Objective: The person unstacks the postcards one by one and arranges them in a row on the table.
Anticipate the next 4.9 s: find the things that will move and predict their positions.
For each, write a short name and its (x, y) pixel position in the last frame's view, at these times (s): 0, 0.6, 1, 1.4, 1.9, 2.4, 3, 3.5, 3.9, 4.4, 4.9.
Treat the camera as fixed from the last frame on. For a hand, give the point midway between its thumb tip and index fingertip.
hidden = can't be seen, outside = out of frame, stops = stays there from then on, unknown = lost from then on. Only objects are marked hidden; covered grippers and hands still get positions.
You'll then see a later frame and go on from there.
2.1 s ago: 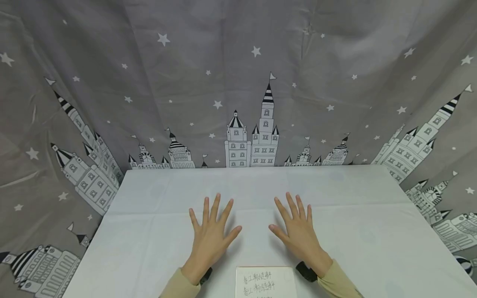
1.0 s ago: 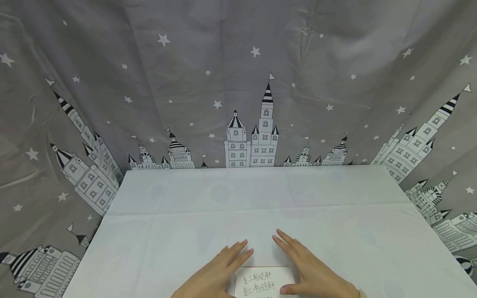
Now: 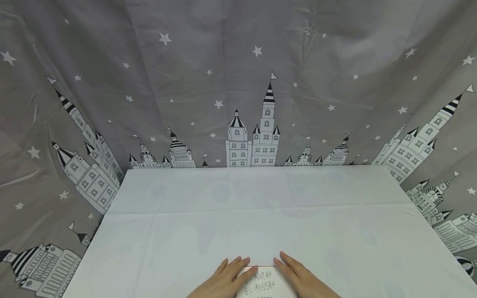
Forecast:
white postcard with handwriting: (267, 287) (266, 287) (266, 285) (261, 276) (248, 256) (236, 238) (224, 223) (216, 214) (211, 210) (206, 203) (204, 200)
left hand: (246, 287) (247, 288) (246, 286) (241, 281) (221, 258) (209, 240) (199, 225) (191, 216) (187, 211) (183, 205) (181, 201)
right hand: (267, 281) (264, 284) (266, 283) (263, 275) (253, 255) (241, 236) (229, 222) (221, 213) (215, 208) (210, 203) (208, 199)

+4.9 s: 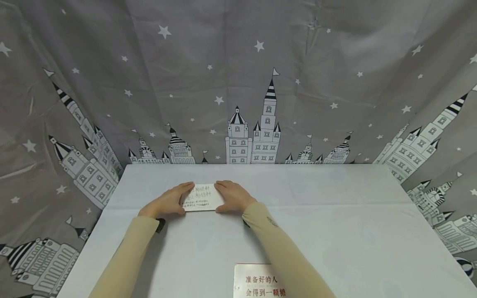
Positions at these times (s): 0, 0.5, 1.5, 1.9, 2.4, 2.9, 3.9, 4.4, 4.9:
left hand: (180, 198) (181, 195) (182, 195) (189, 195) (200, 201) (209, 207) (219, 223) (223, 235) (229, 258)

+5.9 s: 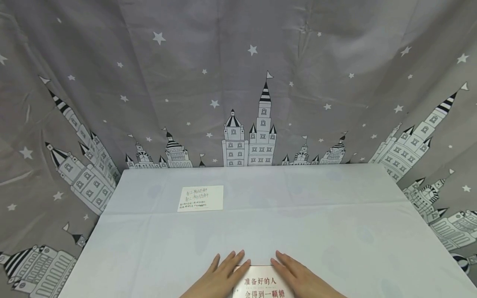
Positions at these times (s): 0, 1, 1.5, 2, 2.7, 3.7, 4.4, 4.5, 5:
pinkish postcard with red text: (263, 287) (263, 287) (263, 282) (261, 274) (259, 257) (255, 233) (252, 218) (251, 216) (250, 208)
left hand: (241, 281) (243, 286) (241, 283) (237, 275) (232, 257) (228, 234) (227, 217) (227, 215) (226, 208)
right hand: (264, 281) (262, 285) (264, 283) (265, 273) (264, 256) (260, 232) (256, 217) (256, 215) (254, 207)

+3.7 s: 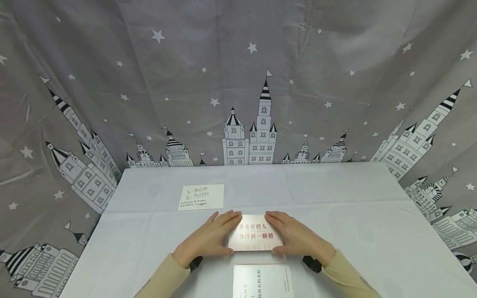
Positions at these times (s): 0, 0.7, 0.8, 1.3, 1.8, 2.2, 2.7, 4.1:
pinkish postcard with red text: (255, 232) (252, 216) (252, 214) (250, 206) (248, 201) (247, 198) stops
left hand: (228, 233) (227, 216) (227, 214) (226, 207) (225, 201) (224, 198) stops
right hand: (260, 231) (257, 216) (256, 214) (254, 206) (252, 200) (251, 196) stops

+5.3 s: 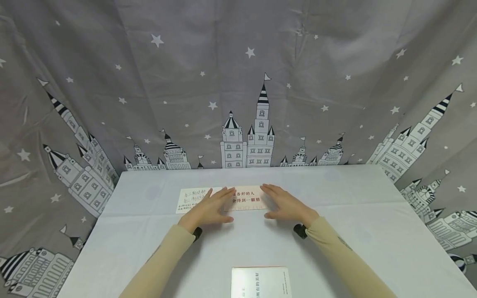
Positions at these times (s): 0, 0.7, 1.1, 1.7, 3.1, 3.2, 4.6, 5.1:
white postcard with columns of dark printed text: (262, 288) (262, 288) (262, 288) (262, 288) (262, 288) (262, 288) (264, 285) (272, 269)
left hand: (225, 204) (229, 220) (233, 230) (234, 245) (244, 281) (245, 282) (248, 285) (250, 270)
right hand: (254, 200) (257, 216) (259, 225) (262, 241) (259, 283) (259, 283) (262, 285) (273, 268)

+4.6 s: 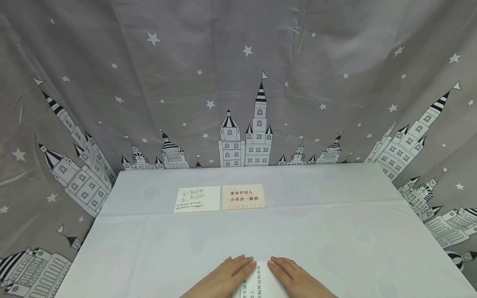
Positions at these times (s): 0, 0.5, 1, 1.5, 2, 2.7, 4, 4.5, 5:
white postcard with columns of dark printed text: (262, 284) (270, 268) (278, 249) (283, 234) (287, 221) (290, 210) (288, 196) stops
left hand: (246, 284) (248, 268) (254, 249) (261, 233) (266, 221) (270, 210) (271, 197) (270, 196) unknown
right hand: (260, 284) (271, 267) (280, 249) (286, 234) (290, 221) (294, 210) (292, 195) stops

